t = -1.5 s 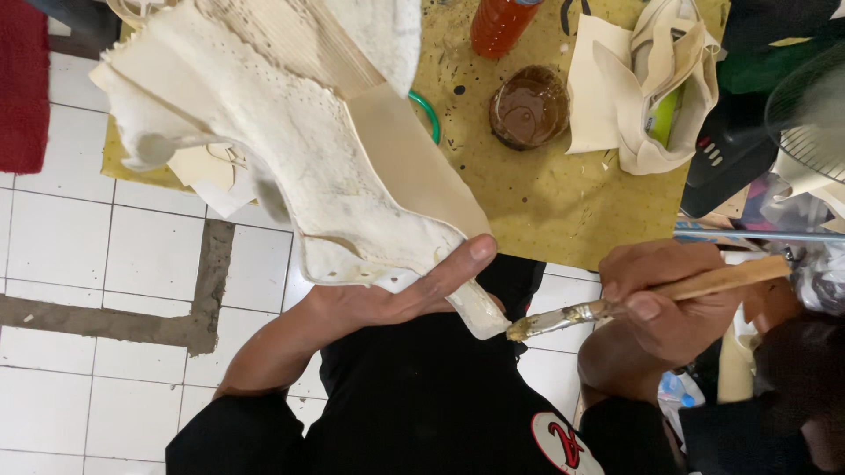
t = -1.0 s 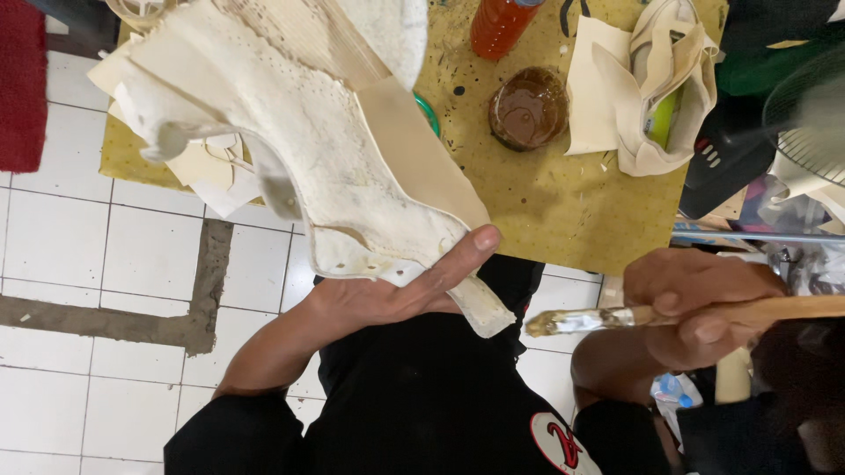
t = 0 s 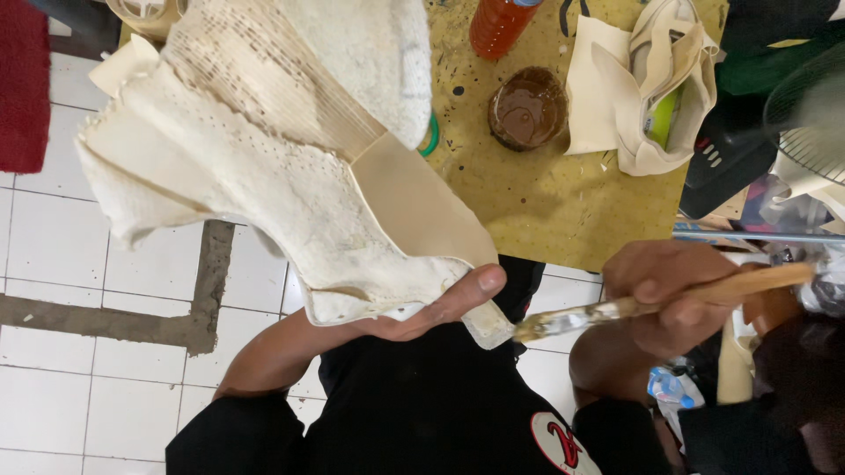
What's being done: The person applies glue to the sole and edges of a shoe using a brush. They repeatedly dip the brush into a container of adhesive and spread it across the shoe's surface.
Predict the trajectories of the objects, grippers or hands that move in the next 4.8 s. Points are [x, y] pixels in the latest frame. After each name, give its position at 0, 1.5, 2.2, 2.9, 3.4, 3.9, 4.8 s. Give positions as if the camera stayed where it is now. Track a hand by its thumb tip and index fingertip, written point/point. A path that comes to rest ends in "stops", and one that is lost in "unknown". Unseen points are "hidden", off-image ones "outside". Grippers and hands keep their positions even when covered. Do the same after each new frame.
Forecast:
cream shoe on a last: [310, 178] [313, 182] [365, 164] [407, 201] [435, 200] [434, 206] [360, 250]
wooden-handled glue brush: [664, 301] [659, 325] [614, 304] [697, 247] [583, 221] [576, 211] [614, 194]
left hand: [478, 285]/[497, 280] [475, 293]/[495, 298] [509, 390]/[467, 253] [362, 265]/[373, 161] [415, 265]/[434, 263] [407, 262]/[415, 228] [433, 282]/[456, 253]
right hand: [677, 307]/[648, 298] [642, 339]/[630, 331] [623, 324]/[603, 304] [709, 282]/[698, 253] [482, 250]/[556, 259] [477, 236]/[542, 255] [637, 199]/[623, 175]

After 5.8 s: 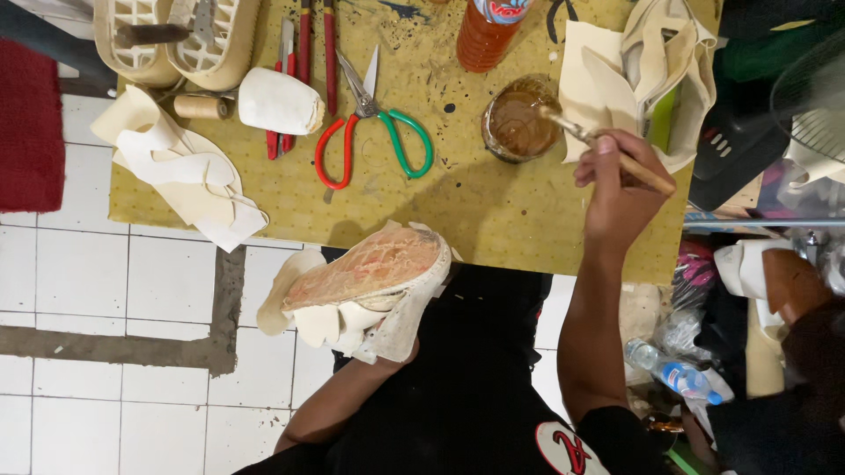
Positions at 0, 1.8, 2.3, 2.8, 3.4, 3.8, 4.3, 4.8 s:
cream shoe on a last: [363, 284] [386, 281] [372, 296] [367, 310] [372, 309] [379, 306] [388, 296] [390, 296]
wooden-handled glue brush: [606, 150] [566, 366] [566, 375] [591, 375] [604, 380] [566, 381] [549, 393] [546, 388]
left hand: [362, 331]/[391, 296] [423, 280]/[451, 272] [385, 274]/[434, 292] [340, 297]/[450, 342] [367, 297]/[442, 373] [403, 350]/[461, 341] [454, 297]/[477, 312] [394, 312]/[439, 281]
right hand: [596, 143]/[589, 146] [571, 385]/[560, 364] [563, 394]/[545, 359] [586, 398]/[578, 374] [600, 395]/[589, 402] [572, 404]/[545, 377] [555, 411]/[535, 389] [565, 407]/[540, 384]

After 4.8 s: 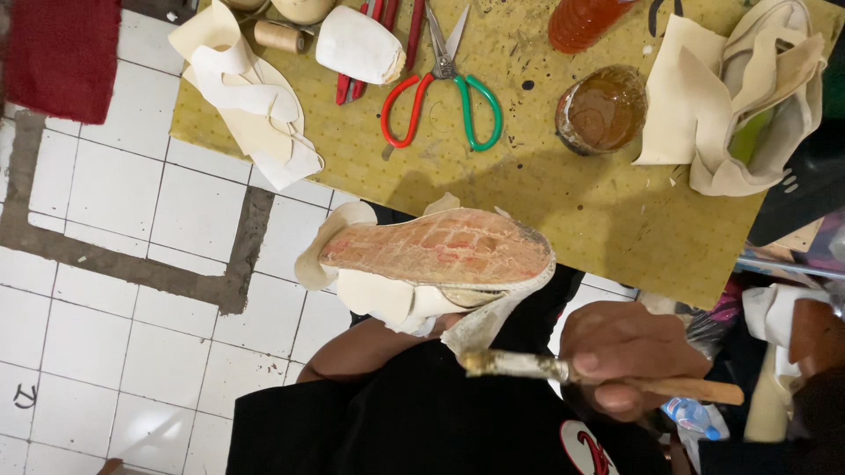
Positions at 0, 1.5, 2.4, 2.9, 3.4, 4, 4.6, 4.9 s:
cream shoe on a last: [428, 264] [437, 270] [448, 293] [448, 300] [446, 288] [442, 289] [441, 290] [434, 292]
wooden-handled glue brush: [601, 376] [705, 375] [684, 123] [742, 180] [668, 359] [655, 398] [647, 388] [649, 392]
left hand: [429, 280]/[479, 258] [445, 333]/[479, 329] [451, 330]/[479, 322] [456, 342]/[489, 327] [477, 329]/[493, 322] [476, 328]/[496, 322] [472, 338]/[482, 325] [470, 341]/[485, 328]
right hand: [621, 397]/[593, 371] [762, 398]/[707, 367] [684, 122]/[678, 121] [751, 177]/[740, 191] [651, 377]/[639, 344] [611, 398]/[604, 379] [596, 390]/[589, 373] [608, 407]/[607, 380]

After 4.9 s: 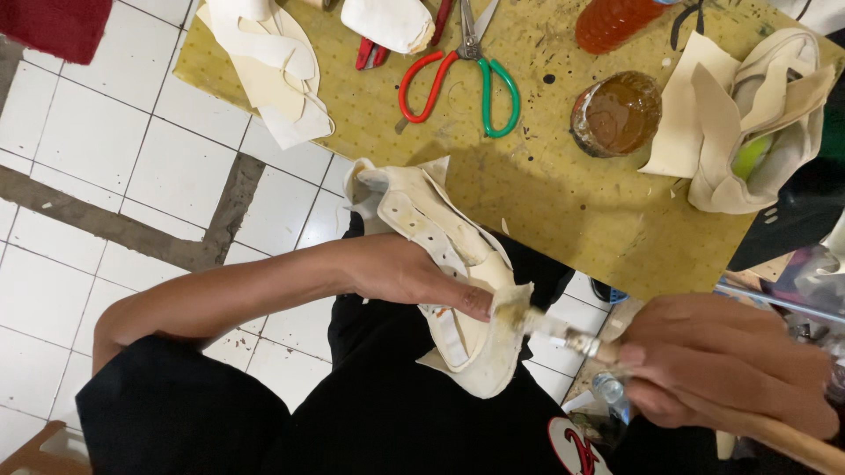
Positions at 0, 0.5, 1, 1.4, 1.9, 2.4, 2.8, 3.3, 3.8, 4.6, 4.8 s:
cream shoe on a last: [456, 268] [449, 269] [441, 266] [441, 264] [450, 263] [443, 263] [438, 265] [439, 266] [425, 256] [409, 236] [405, 230]
wooden-handled glue brush: [667, 385] [758, 204] [688, 118] [752, 168] [666, 412] [629, 434] [655, 386] [638, 411] [659, 396] [630, 400] [632, 413]
left hand: [498, 316]/[496, 313] [485, 327]/[492, 328] [469, 342]/[452, 349] [475, 336]/[456, 339] [492, 328]/[466, 336] [485, 327]/[464, 338] [482, 323]/[458, 332] [482, 329]/[457, 335] [479, 316]/[470, 313] [489, 298]/[473, 293] [483, 294]/[480, 288]
right hand: [624, 396]/[624, 371] [810, 233]/[801, 213] [678, 115]/[667, 130] [757, 152]/[735, 178] [631, 416]/[630, 388] [604, 438]/[607, 411] [631, 425]/[625, 381] [603, 431]/[606, 403] [625, 416]/[607, 381] [597, 414]/[597, 382] [599, 428]/[596, 404]

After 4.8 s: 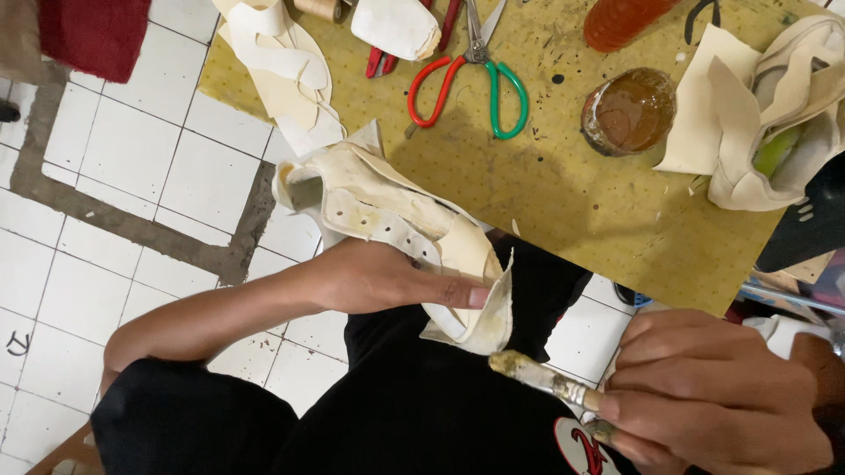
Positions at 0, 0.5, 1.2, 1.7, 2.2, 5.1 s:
cream shoe on a last: [409, 235] [397, 228] [385, 243] [400, 259] [403, 250] [397, 239]
wooden-handled glue brush: [634, 416] [655, 380] [651, 404] [695, 118] [768, 148] [685, 343]
left hand: [483, 296]/[487, 291] [471, 281]/[476, 280] [391, 307]/[446, 314] [426, 335]/[440, 283] [447, 336]/[465, 296] [463, 308]/[490, 272]
right hand: [600, 430]/[597, 406] [623, 381]/[619, 374] [612, 382]/[631, 392] [684, 125]/[666, 140] [771, 137]/[736, 168] [644, 360]/[624, 327]

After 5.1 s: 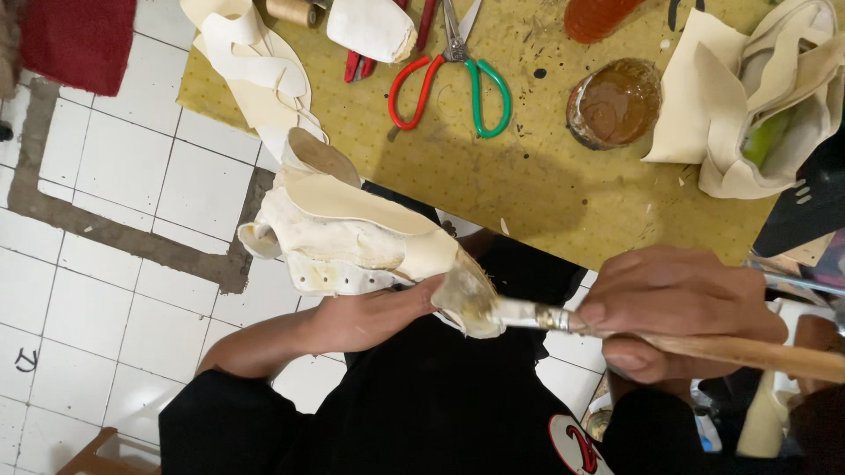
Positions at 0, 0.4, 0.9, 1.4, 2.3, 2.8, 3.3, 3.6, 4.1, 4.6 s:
cream shoe on a last: [376, 240] [374, 243] [407, 228] [411, 229] [441, 235] [431, 245] [424, 249] [420, 251] stops
wooden-handled glue brush: [660, 336] [672, 351] [691, 131] [740, 141] [658, 324] [688, 339] [683, 341] [679, 339] stops
left hand: [446, 308]/[473, 270] [419, 279]/[450, 256] [406, 264]/[424, 250] [451, 262]/[452, 224] [461, 315]/[483, 243] [443, 319]/[474, 269] [437, 315]/[472, 282] [439, 318]/[474, 268] [435, 320]/[470, 273] [432, 331]/[468, 289]
right hand: [620, 355]/[600, 323] [625, 357]/[607, 333] [684, 126]/[675, 125] [727, 135]/[715, 136] [661, 333]/[667, 310] [656, 329]/[655, 319] [645, 342]/[645, 324] [635, 346]/[641, 321] [637, 346]/[637, 325] [628, 335]/[631, 321]

